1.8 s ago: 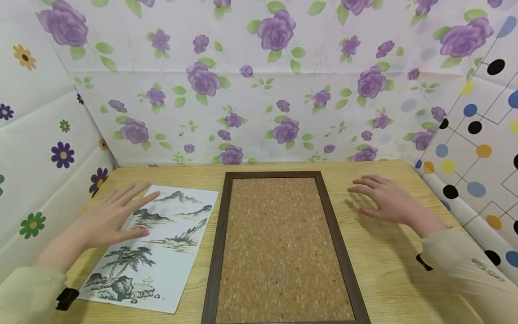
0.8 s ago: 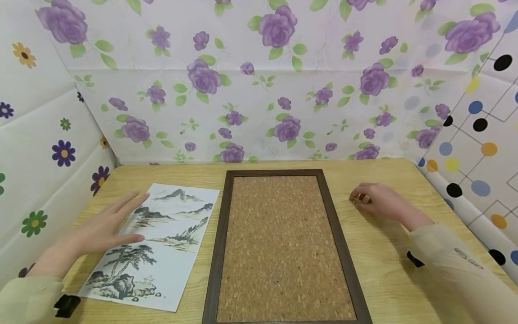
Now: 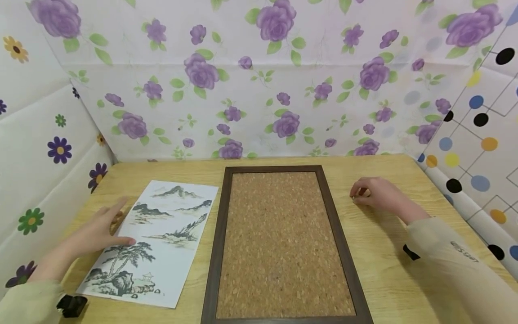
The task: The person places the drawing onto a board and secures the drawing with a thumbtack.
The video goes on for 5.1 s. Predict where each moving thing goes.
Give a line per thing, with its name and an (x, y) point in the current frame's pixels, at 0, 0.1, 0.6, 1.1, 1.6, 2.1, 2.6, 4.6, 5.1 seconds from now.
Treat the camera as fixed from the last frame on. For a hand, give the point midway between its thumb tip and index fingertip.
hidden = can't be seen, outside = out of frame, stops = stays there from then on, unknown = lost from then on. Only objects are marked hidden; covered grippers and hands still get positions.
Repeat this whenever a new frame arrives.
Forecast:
landscape drawing on white paper: (156, 237) (156, 236) (156, 236) (156, 234) (153, 234) (151, 235) (152, 238) (151, 202) (176, 188)
left hand: (133, 215) (133, 217) (134, 226) (133, 223) (129, 220) (126, 224) (122, 226) (112, 202) (137, 191)

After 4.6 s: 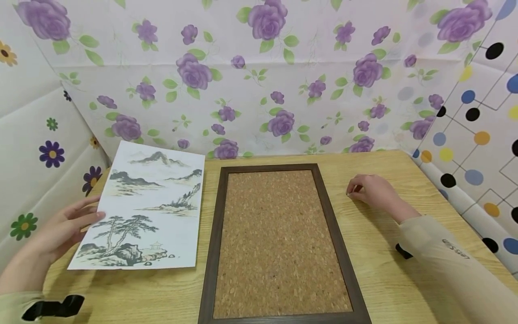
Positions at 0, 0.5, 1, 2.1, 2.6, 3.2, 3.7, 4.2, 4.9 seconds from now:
landscape drawing on white paper: (146, 203) (171, 190) (205, 190) (250, 209) (264, 217) (272, 228) stops
left hand: (106, 204) (131, 193) (165, 191) (208, 207) (221, 211) (231, 216) (232, 223) (230, 223) (228, 224)

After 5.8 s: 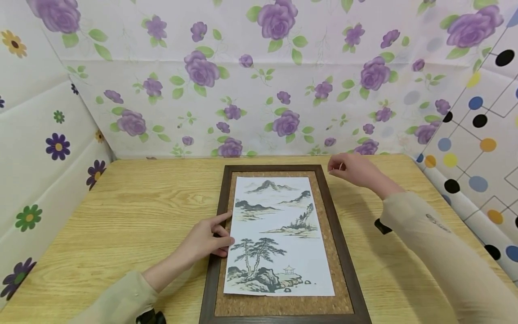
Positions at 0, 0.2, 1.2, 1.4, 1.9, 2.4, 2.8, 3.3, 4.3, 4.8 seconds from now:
small metal thumbtack: (329, 172) (315, 169) (278, 172) (276, 175) (274, 178) stops
right hand: (325, 172) (312, 169) (276, 171) (274, 175) (272, 179) stops

